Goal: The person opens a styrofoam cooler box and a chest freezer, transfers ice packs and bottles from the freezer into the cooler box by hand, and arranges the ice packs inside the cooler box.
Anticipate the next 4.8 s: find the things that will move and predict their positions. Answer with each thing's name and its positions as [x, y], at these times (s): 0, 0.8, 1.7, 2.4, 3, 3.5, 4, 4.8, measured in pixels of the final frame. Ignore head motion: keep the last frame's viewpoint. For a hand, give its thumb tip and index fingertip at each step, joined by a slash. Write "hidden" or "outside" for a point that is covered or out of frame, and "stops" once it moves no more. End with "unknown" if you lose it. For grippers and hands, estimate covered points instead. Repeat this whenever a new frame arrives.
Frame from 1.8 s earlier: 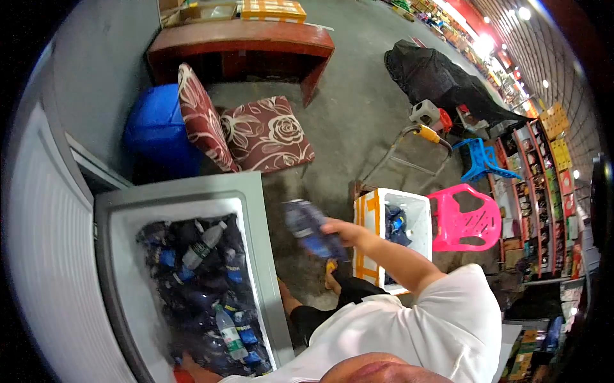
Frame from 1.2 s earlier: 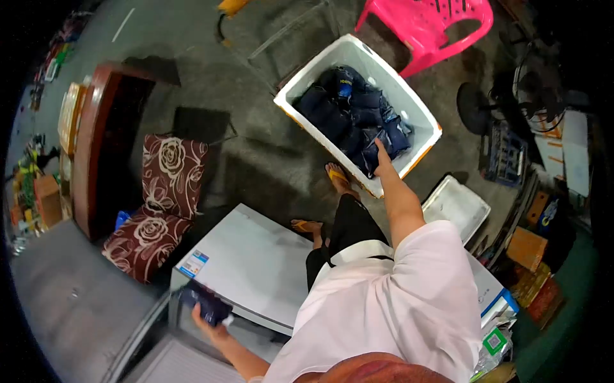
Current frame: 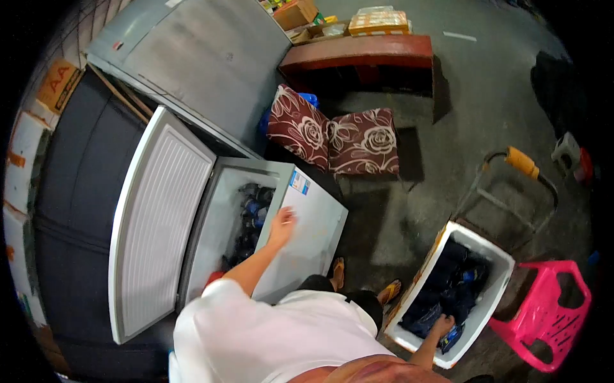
dark blue ice pack: hidden [254, 217] [240, 191] [396, 316] [484, 300] hidden hidden hidden
dark blue ice pack: hidden hidden [251, 188] [227, 182] [400, 260] [474, 284] hidden hidden
left hand: [292, 220]/[289, 210] [266, 220]/[264, 214] [250, 197]/[247, 186] [223, 180]/[234, 179] [405, 261]/[404, 262] [420, 257]/[419, 256] [228, 212]/[223, 208] [255, 232]/[241, 234]
right hand: [443, 311]/[450, 311] [308, 205]/[315, 193] [233, 197]/[247, 188] [409, 306]/[406, 309] [455, 292]/[454, 290] [484, 286]/[478, 280] [420, 276]/[419, 274] [282, 196]/[288, 188]

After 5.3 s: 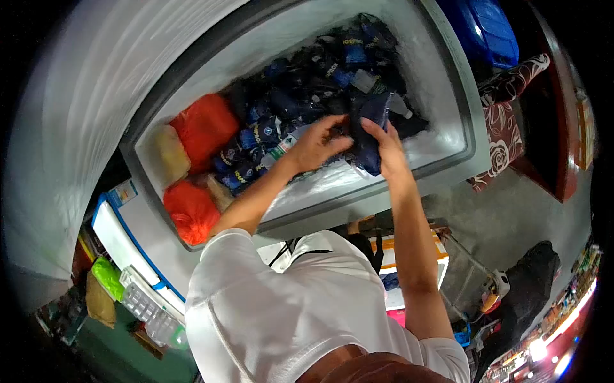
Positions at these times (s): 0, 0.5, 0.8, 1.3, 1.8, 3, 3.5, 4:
dark blue ice pack: [369, 129] [445, 275] [405, 317] [381, 283] hidden hidden hidden hidden
dark blue ice pack: hidden [303, 107] [336, 108] [431, 278] [408, 307] hidden hidden hidden
dark blue ice pack: hidden hidden hidden hidden hidden [268, 173] [269, 157] [427, 195]
dark blue ice pack: hidden hidden hidden hidden hidden [257, 134] [257, 134] [272, 131]
left hand: [342, 134]/[336, 113] [293, 112]/[303, 97] [340, 94]/[344, 95] [447, 278]/[441, 268] [420, 316]/[421, 306] [272, 153]/[252, 144] [283, 165]/[272, 157] [260, 145]/[257, 123]
right hand: [369, 124]/[366, 116] [452, 281]/[442, 264] [417, 319]/[413, 308] [390, 289]/[385, 282] [408, 305]/[404, 293] [422, 286]/[427, 283] [388, 190]/[395, 168] [430, 205]/[416, 183]

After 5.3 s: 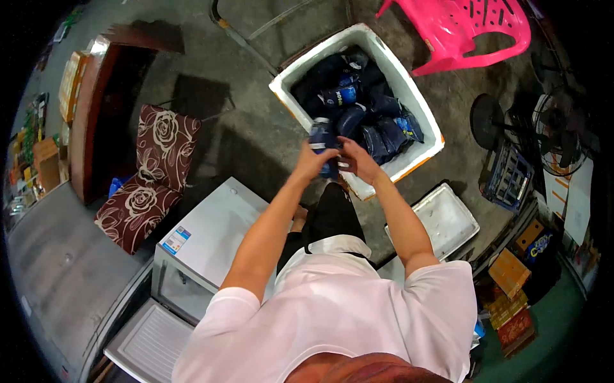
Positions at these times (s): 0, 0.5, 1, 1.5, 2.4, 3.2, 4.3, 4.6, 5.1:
dark blue ice pack: [324, 146] [344, 114] hidden hidden hidden hidden hidden hidden hidden
dark blue ice pack: hidden hidden [280, 316] [283, 310] [211, 333] [359, 168] hidden hidden hidden
dark blue ice pack: hidden hidden hidden hidden hidden [199, 322] [363, 151] hidden hidden
dark blue ice pack: hidden hidden hidden hidden hidden hidden hidden [298, 306] [285, 302]
left hand: [331, 152]/[323, 141] [218, 262]/[209, 254] [278, 323]/[274, 321] [289, 313]/[277, 313] [248, 305]/[249, 303] [205, 323]/[202, 316] [245, 325]/[244, 323] [292, 315]/[290, 316] [297, 313]/[285, 312]
right hand: [344, 145]/[344, 141] [342, 124]/[346, 116] [303, 178]/[302, 164] [203, 277]/[195, 269] [217, 340]/[212, 329] [364, 153]/[364, 163] [357, 146]/[361, 141] [299, 196]/[296, 177] [212, 318]/[202, 316]

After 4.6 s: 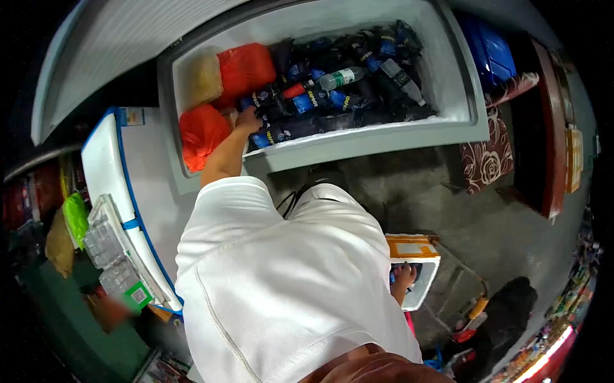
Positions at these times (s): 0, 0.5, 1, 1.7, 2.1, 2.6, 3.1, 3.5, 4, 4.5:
dark blue ice pack: [271, 137] [283, 120] [314, 75] [409, 268] [369, 270] hidden hidden hidden hidden hidden
dark blue ice pack: hidden hidden hidden [289, 84] [455, 204] [404, 299] [367, 289] hidden hidden hidden
dark blue ice pack: hidden hidden hidden hidden hidden hidden hidden [312, 90] [309, 87] [319, 74]
left hand: [261, 120]/[256, 110] [263, 133]/[266, 108] [270, 71]/[275, 59] [300, 68]/[296, 68] [462, 212]/[452, 205] [414, 304]/[407, 293] [431, 146]/[433, 134] [305, 83]/[293, 72] [309, 99]/[305, 78] [326, 77]/[313, 63]
right hand: [406, 263]/[413, 264] [423, 130]/[435, 119] [306, 60]/[309, 65] [428, 277]/[423, 266] [381, 283]/[374, 276] [413, 306]/[413, 298] [378, 280]/[374, 280] [395, 266]/[399, 269] [437, 209]/[448, 208] [354, 75]/[364, 70]

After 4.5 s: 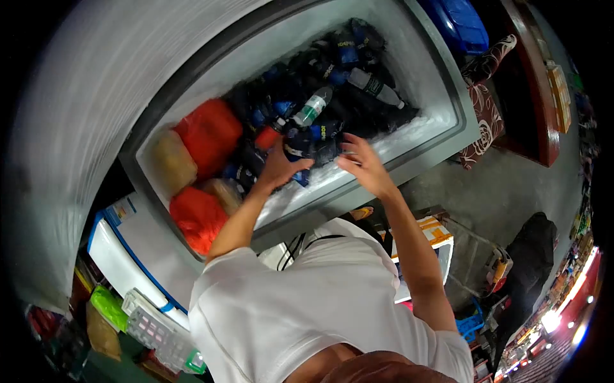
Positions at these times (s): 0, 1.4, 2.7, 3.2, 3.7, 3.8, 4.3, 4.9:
dark blue ice pack: [298, 153] [407, 282] hidden hidden hidden hidden hidden hidden
dark blue ice pack: hidden [343, 155] [393, 299] hidden hidden hidden hidden hidden
dark blue ice pack: hidden hidden hidden [281, 150] [309, 133] [307, 124] [437, 242] [405, 284]
left hand: [308, 160]/[287, 136] [363, 155]/[356, 144] [323, 174]/[306, 160] [284, 166]/[279, 152] [314, 150]/[305, 130] [315, 143]/[306, 125] [436, 280]/[450, 258] [402, 219]/[406, 203]
right hand: [339, 161]/[347, 139] [420, 290]/[413, 281] [398, 286]/[395, 284] [437, 248]/[440, 241] [421, 231]/[428, 219] [416, 227]/[423, 216] [450, 276]/[447, 256] [408, 288]/[407, 286]

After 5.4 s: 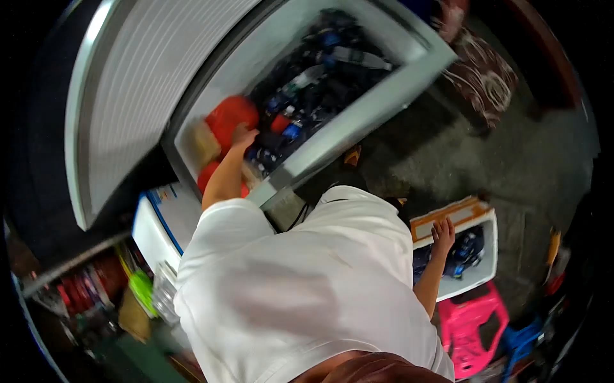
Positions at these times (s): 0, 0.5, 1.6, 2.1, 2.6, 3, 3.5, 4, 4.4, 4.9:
dark blue ice pack: hidden [301, 138] [345, 77] [429, 284] [430, 269] hidden hidden hidden hidden hidden
dark blue ice pack: hidden hidden [336, 116] [305, 116] [418, 107] [434, 265] [448, 256] hidden hidden hidden
dark blue ice pack: hidden hidden hidden hidden hidden hidden hidden [273, 145] [274, 136] [331, 84]
dark blue ice pack: hidden hidden hidden hidden hidden hidden hidden [274, 107] [274, 107] [276, 94]
left hand: [256, 130]/[247, 124] [302, 144]/[300, 130] [327, 111]/[327, 100] [309, 124]/[310, 115] [453, 129]/[443, 132] [444, 301]/[453, 286] [324, 92]/[321, 86] [268, 136]/[260, 139] [287, 122]/[280, 134] [276, 102]/[266, 87]
right hand: [446, 221]/[448, 217] [407, 134]/[412, 125] [342, 67]/[348, 61] [446, 288]/[438, 276] [429, 277]/[424, 273] [449, 286]/[448, 271] [452, 267]/[453, 265] [438, 165]/[450, 157] [369, 96]/[381, 87] [324, 83]/[331, 82]

